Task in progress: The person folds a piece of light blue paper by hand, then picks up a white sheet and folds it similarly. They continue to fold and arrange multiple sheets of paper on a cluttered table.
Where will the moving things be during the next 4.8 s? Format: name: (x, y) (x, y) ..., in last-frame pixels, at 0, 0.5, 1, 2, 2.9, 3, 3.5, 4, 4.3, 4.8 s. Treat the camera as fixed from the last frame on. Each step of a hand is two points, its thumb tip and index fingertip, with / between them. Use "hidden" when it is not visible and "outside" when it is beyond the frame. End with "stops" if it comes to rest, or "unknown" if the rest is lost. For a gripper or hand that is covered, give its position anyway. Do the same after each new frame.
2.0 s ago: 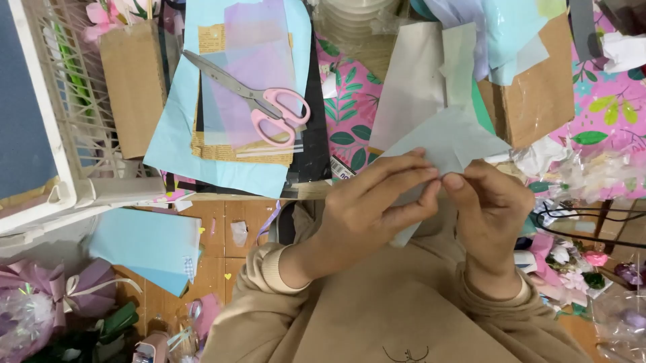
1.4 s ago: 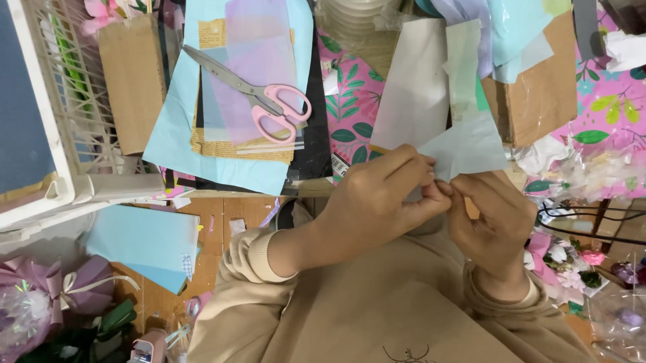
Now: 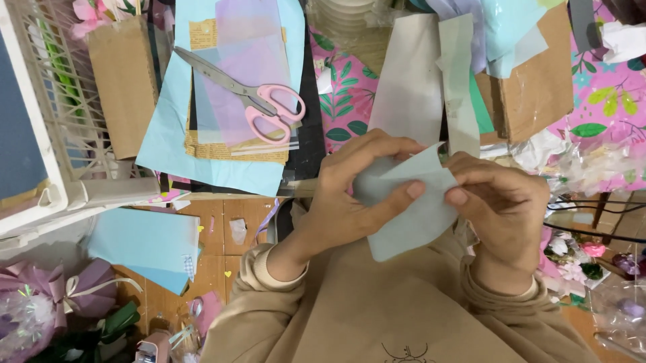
light blue paper sheet with gold edge: (416, 207) (421, 217) (421, 233) (408, 141) (464, 129) (467, 128) (461, 126) (462, 136) stops
left hand: (421, 184)/(421, 152) (419, 184)/(414, 184) (424, 191)/(396, 202) (427, 174)/(421, 171) (415, 166)/(416, 168) (416, 168)/(414, 169) (417, 169)/(417, 167) (417, 172)/(417, 168) (419, 170)/(415, 171) (423, 177)/(414, 182)
right hand: (449, 193)/(450, 184) (461, 189)/(458, 189) (457, 178)/(451, 192) (452, 158)/(449, 164) (433, 160)/(432, 173) (433, 161)/(431, 170) (430, 168)/(426, 168) (434, 170)/(431, 174) (430, 171)/(425, 168) (426, 173)/(424, 171)

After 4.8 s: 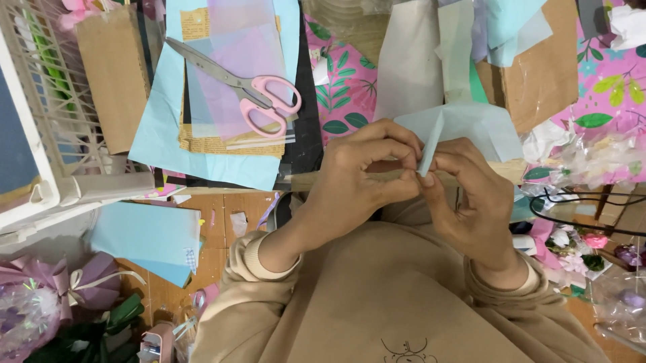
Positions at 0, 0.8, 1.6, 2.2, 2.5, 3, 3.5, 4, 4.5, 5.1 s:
light blue paper sheet with gold edge: (459, 126) (463, 127) (411, 178) (429, 155) (414, 136) (414, 123) (413, 118) (415, 116) (409, 119) (389, 124)
left hand: (421, 173)/(411, 178) (428, 178)/(413, 182) (435, 189)/(445, 159) (405, 160)/(399, 162) (409, 178)/(394, 175) (390, 166)/(394, 155) (389, 165)/(398, 161) (397, 162)/(402, 161) (399, 157)/(408, 155) (399, 158)/(403, 162)
right hand: (423, 169)/(421, 167) (429, 171)/(429, 168) (454, 185)/(450, 171) (469, 147)/(495, 144) (407, 171)/(413, 151) (396, 162)/(404, 156) (395, 164)/(407, 159) (409, 156)/(415, 159) (417, 151)/(417, 155) (418, 157)/(418, 168)

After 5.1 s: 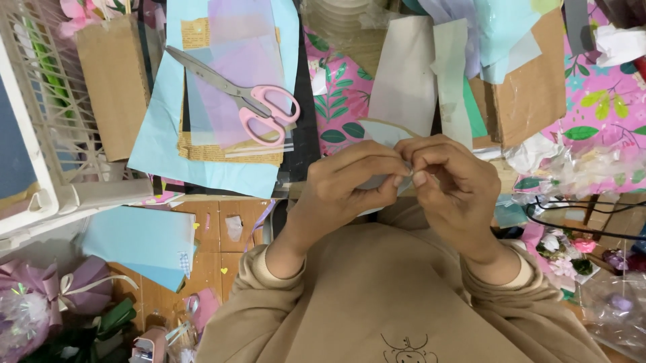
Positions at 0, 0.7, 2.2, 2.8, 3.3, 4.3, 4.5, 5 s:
light blue paper sheet with gold edge: (389, 135) (407, 129) (412, 133) (386, 190) (416, 132) (409, 121) stops
left hand: (398, 169)/(402, 172) (404, 177)/(405, 177) (408, 183)/(412, 184) (413, 184)/(418, 187) (419, 172)/(421, 181) (426, 164)/(428, 172) (431, 164)/(432, 173) (409, 155)/(415, 160)
right hand: (416, 168)/(416, 177) (413, 175)/(421, 175) (428, 183)/(425, 180) (436, 182)/(433, 189) (414, 192)/(434, 173) (443, 168)/(429, 174) (444, 168)/(430, 174) (430, 161)/(427, 165)

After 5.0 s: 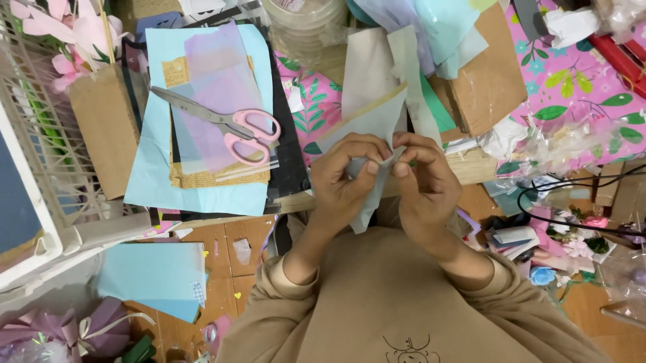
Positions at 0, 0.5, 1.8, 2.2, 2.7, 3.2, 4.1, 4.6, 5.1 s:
light blue paper sheet with gold edge: (371, 127) (372, 125) (367, 149) (367, 149) (363, 146) (360, 144) (329, 146) (442, 172) (431, 164)
small strip of clear tape: hidden hidden hidden hidden (398, 148) (402, 152) (552, 147) hidden hidden
left hand: (375, 157)/(383, 161) (383, 153)/(389, 157) (344, 143)/(352, 144) (337, 142)/(349, 138) (331, 140)/(345, 134) (322, 141)/(332, 133) (308, 148)/(310, 144) (400, 153)/(403, 155) (382, 151)/(385, 149)
right hand: (400, 160)/(399, 164) (390, 162)/(399, 146) (417, 154)/(410, 154) (421, 158)/(415, 158) (420, 155)/(412, 152) (422, 158)/(416, 154) (559, 147)/(566, 148) (528, 147)/(531, 142) (563, 197)/(581, 170)

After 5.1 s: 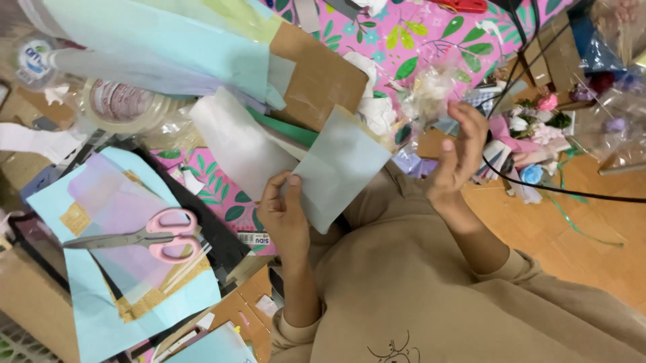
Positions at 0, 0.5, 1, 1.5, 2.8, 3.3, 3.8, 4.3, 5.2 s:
light blue paper sheet with gold edge: (338, 168) (328, 195) (292, 221) (286, 219) (248, 200) (238, 199) (242, 194) (249, 197) (313, 238)
left hand: (290, 182)/(292, 179) (281, 211)/(272, 197) (254, 242)/(221, 226) (244, 245)/(215, 233) (278, 233)/(269, 236) (268, 235)/(263, 236) (268, 234)/(264, 232) (278, 235)/(259, 231) (287, 271)/(276, 266)
right hand: (449, 141)/(453, 108) (352, 167)/(359, 164) (318, 160)/(359, 182) (331, 157)/(368, 175) (306, 201)/(309, 205) (278, 225)/(281, 227) (272, 227)/(280, 233) (315, 191)/(318, 199) (308, 172)/(311, 172)

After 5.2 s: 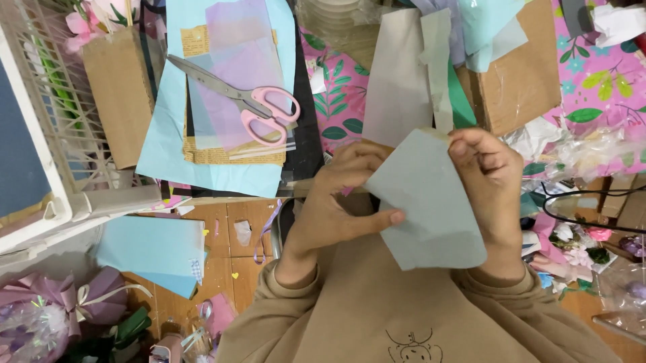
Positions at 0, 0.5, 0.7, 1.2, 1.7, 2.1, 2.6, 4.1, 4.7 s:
light blue paper sheet with gold edge: (429, 202) (399, 182) (389, 189) (389, 188) (388, 187) (381, 176) (375, 168) (395, 204) (404, 208)
left hand: (405, 214)/(392, 202) (386, 195)/(380, 188) (379, 201)/(363, 204) (391, 196)/(389, 195) (393, 195)/(394, 184) (390, 185)/(385, 180) (396, 164)/(386, 169) (398, 199)/(391, 203) (392, 192)/(393, 196)
right hand: (457, 142)/(449, 145) (417, 204)/(429, 188) (406, 191)/(415, 182) (410, 182)/(412, 186) (399, 185)/(410, 182) (398, 168)/(397, 166) (401, 152)/(394, 161) (422, 185)/(410, 190) (432, 194)/(423, 184)

